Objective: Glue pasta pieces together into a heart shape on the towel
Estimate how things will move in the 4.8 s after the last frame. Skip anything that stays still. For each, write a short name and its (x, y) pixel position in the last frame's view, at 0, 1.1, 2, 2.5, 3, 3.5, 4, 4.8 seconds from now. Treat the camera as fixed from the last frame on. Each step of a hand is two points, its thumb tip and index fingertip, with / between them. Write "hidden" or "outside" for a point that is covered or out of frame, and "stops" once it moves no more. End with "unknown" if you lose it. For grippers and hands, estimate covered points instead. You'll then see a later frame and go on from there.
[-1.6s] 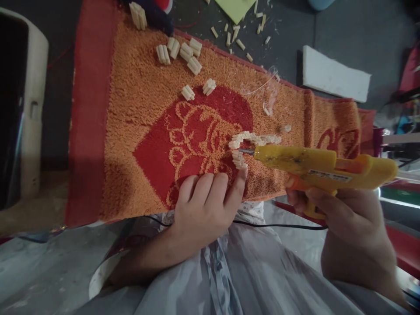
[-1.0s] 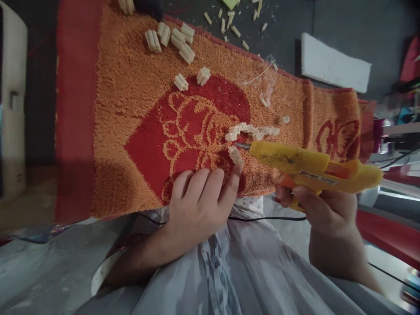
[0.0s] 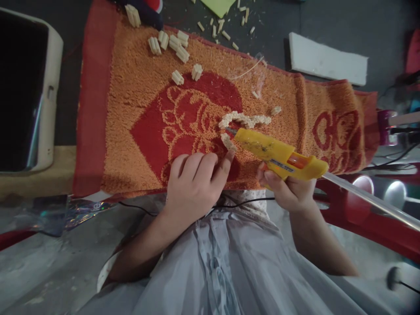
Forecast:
yellow hot glue gun: (278, 154) (277, 154) (289, 158) (371, 142) (347, 114) (308, 119) (318, 127) (318, 127)
curved chain of glued pasta pieces: (231, 116) (231, 116) (231, 116) (233, 116) (233, 114) (232, 114) (230, 116) (224, 127)
left hand: (223, 168)/(230, 158) (223, 168)/(231, 156) (223, 168)/(231, 155) (227, 165)/(236, 148) (235, 156)/(235, 147) (230, 152)/(235, 144) (229, 152)/(235, 144) (229, 151)/(237, 141)
right hand: (262, 176)/(260, 177) (262, 175)/(259, 175) (276, 178)/(271, 183) (324, 169)/(357, 152) (320, 135)/(339, 121) (308, 135)/(323, 119) (241, 117)/(224, 116) (233, 117)/(224, 127)

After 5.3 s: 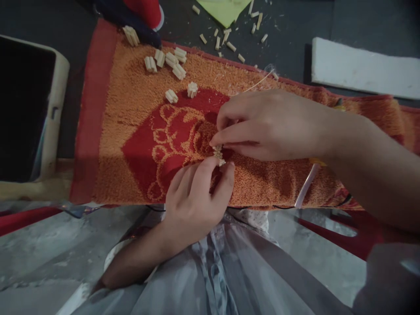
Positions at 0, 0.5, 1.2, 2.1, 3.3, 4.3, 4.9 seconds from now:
left hand: (221, 176)/(233, 164) (235, 168)/(211, 154) (234, 168)/(219, 158) (225, 164)/(217, 166) (217, 162)/(216, 165) (220, 162)/(220, 166) (233, 162)/(214, 160)
right hand: (225, 142)/(219, 147) (223, 144)/(219, 146) (224, 143)/(222, 144) (223, 146)/(221, 145) (223, 148)/(225, 147) (221, 147)/(225, 147) (225, 148)/(217, 139)

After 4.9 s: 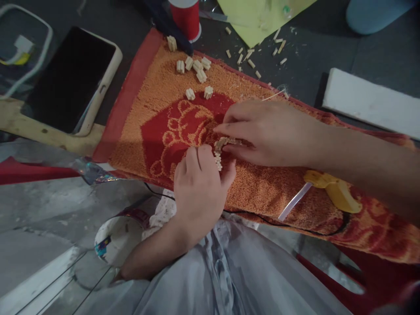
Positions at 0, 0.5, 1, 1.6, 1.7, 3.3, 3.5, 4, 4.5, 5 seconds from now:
curved chain of glued pasta pieces: (222, 143) (232, 140) stops
left hand: (228, 160)/(212, 154) (204, 168)/(206, 156) (207, 166)/(206, 155) (208, 166)/(207, 155) (206, 166)/(206, 158) (183, 183)/(173, 201) (182, 176)/(173, 193) (220, 174)/(236, 145) (214, 189)/(205, 193) (71, 69)/(77, 90)
right hand: (222, 145)/(219, 137) (304, 182)/(311, 200) (244, 210)/(244, 227) (231, 211)/(234, 225) (227, 213)/(229, 225) (262, 140)/(271, 147) (271, 140)/(274, 146) (354, 161)/(325, 168) (329, 217)/(313, 224) (300, 204)/(287, 208)

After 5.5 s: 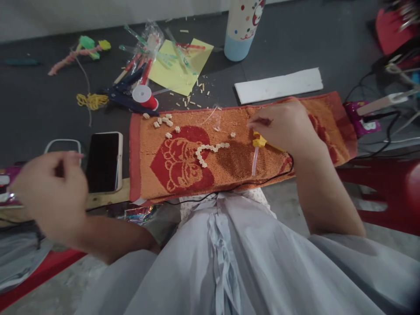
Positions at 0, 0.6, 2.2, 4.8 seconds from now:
yellow hot glue gun: (260, 139) (260, 139) (302, 88) (261, 99)
left hand: (88, 158)/(93, 153) (189, 170)/(193, 168) (196, 169)/(198, 169) unknown
right hand: (254, 122)/(248, 126) (247, 109)/(243, 112) (292, 104)/(294, 96) unknown

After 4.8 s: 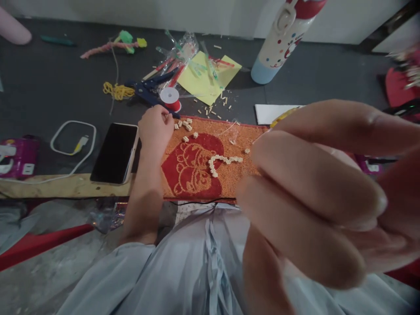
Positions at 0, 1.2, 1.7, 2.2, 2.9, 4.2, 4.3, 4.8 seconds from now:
small ridged pasta piece: (185, 123) (185, 123) (185, 123) (185, 123) hidden (219, 184) (219, 182) (218, 180)

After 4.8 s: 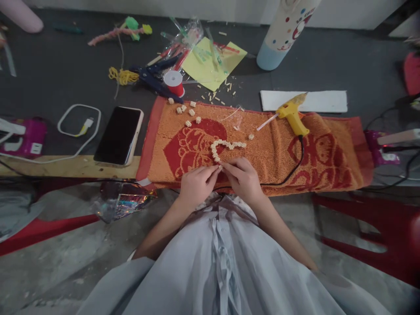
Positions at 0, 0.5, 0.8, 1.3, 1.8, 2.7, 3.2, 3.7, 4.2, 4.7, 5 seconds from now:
right hand: (225, 169)/(215, 164) (226, 168)/(222, 168) (227, 165)/(221, 166) stops

